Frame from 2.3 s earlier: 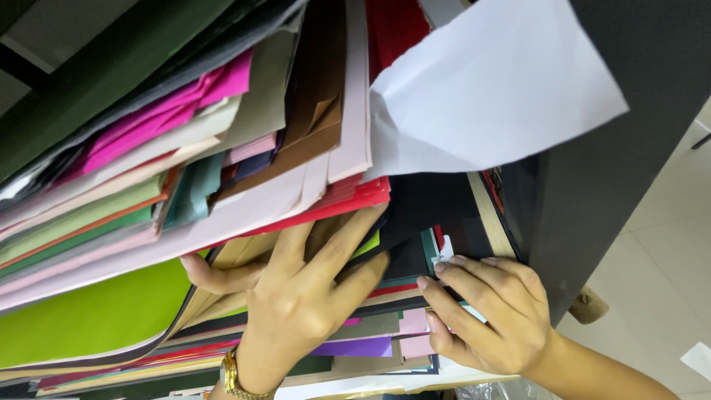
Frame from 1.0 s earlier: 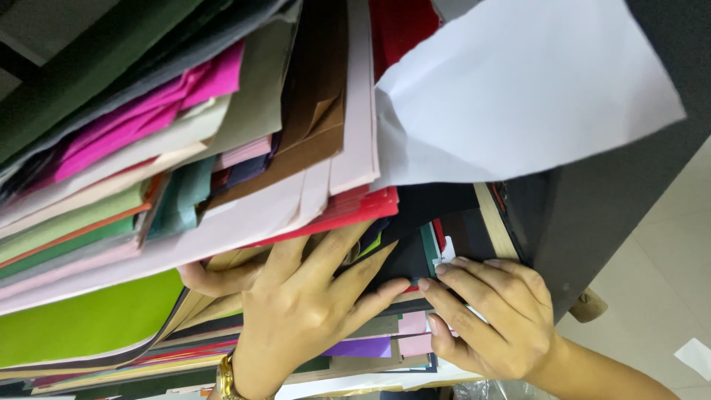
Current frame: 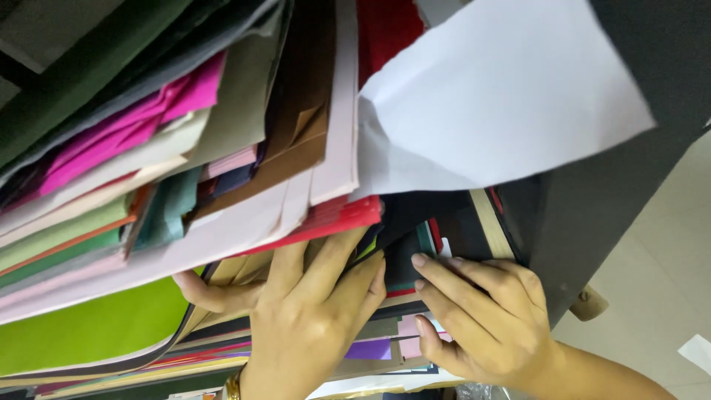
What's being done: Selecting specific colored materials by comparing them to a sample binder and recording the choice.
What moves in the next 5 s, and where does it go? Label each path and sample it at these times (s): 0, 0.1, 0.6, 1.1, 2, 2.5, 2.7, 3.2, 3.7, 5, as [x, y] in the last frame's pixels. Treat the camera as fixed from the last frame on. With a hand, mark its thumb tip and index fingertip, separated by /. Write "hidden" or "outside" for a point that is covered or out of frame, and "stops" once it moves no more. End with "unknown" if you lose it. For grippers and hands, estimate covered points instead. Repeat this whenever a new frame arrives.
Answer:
stack of green, tan and black paper sheets: [222, 272] [230, 271] [230, 266] [226, 265] [235, 267] [231, 265] [234, 266] [225, 275] [197, 317] [233, 269]
left hand: [380, 251]/[376, 256] [383, 248]/[378, 256] [395, 255]/[373, 255] [398, 260]/[374, 258] [374, 254]/[356, 257] [384, 275]/[388, 240] [369, 254]/[398, 255] [394, 275]/[376, 252] [406, 282]/[380, 256] [384, 258]/[354, 269]
right hand: [419, 315]/[422, 290] [415, 314]/[423, 288] [403, 302]/[421, 250] [404, 298]/[420, 245] [403, 303]/[430, 286] [398, 303]/[407, 249] [405, 313]/[419, 268] [418, 312]/[427, 290] [419, 313]/[427, 288] [408, 315]/[421, 275]

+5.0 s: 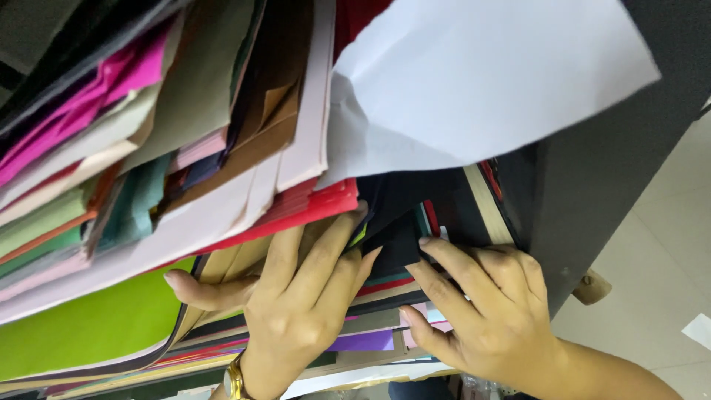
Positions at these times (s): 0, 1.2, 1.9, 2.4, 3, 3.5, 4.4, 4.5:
stack of green, tan and black paper sheets: [220, 267] [223, 270] [203, 314] [204, 315] [203, 312] [205, 311] [202, 319] [204, 319]
left hand: [376, 249]/[347, 262] [382, 245]/[384, 248] [405, 271]/[380, 253] [387, 263]/[382, 253] [344, 252]/[363, 278] [399, 269]/[376, 247] [383, 253]/[372, 257] [383, 250]/[369, 252]
right hand: [404, 306]/[416, 265] [414, 305]/[428, 278] [422, 307]/[425, 280] [419, 301]/[423, 264] [431, 298]/[425, 286] [430, 305]/[431, 284] stops

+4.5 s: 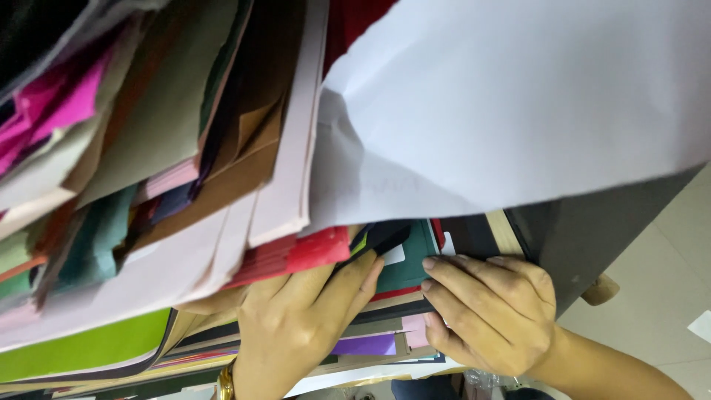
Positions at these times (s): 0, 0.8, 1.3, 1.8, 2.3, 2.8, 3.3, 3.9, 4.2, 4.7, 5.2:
stack of green, tan and black paper sheets: [194, 324] [149, 307] hidden hidden hidden hidden hidden hidden hidden hidden hidden
left hand: [379, 252]/[365, 254] [388, 296]/[396, 279] outside outside outside outside outside outside outside outside outside
right hand: [430, 307]/[427, 289] [452, 281]/[441, 260] unknown

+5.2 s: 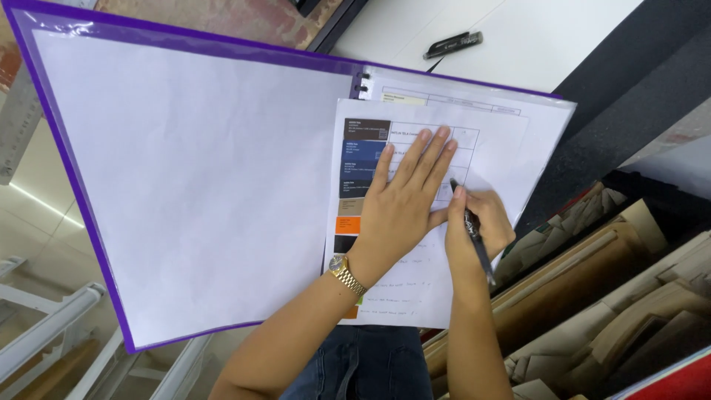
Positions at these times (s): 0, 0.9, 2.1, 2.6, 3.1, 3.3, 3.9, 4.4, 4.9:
black pen: [474, 233] [485, 220] [488, 219] [482, 240] [528, 240] [554, 247] [541, 238] [501, 219] [492, 222]
left hand: [465, 206]/[453, 142] [461, 205]/[452, 138] [464, 208]/[450, 136] [461, 207]/[450, 137] [460, 206]/[451, 140] [454, 198]/[456, 148] [440, 188]/[453, 146] [455, 198]/[450, 140] [452, 198]/[449, 140]
right hand: [459, 183]/[457, 203] [467, 169]/[464, 198] [472, 172]/[466, 200] [468, 195]/[463, 222] [516, 194]/[507, 220] [558, 213]/[523, 231] [574, 282]/[543, 220] [524, 208]/[477, 184] [468, 173]/[467, 210]

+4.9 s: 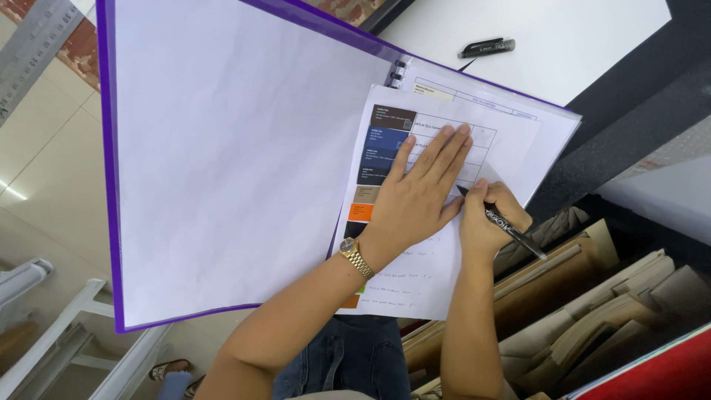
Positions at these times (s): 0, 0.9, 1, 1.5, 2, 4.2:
color swatch sheet: [431, 202] [432, 203] [432, 203] [429, 204] [505, 255] [557, 260]
black pen: [502, 223] [505, 223] [505, 223] [554, 275] [571, 332] [620, 308]
left hand: [464, 198]/[471, 141] [466, 197]/[471, 141] [465, 197]/[471, 141] [469, 206]/[471, 142] [496, 267]/[515, 214] [518, 329]/[510, 270]
right hand: [482, 175]/[477, 210] [486, 176]/[480, 213] [486, 178]/[479, 213] [576, 231]/[522, 226] [550, 266]/[576, 293] [544, 295]/[536, 312]

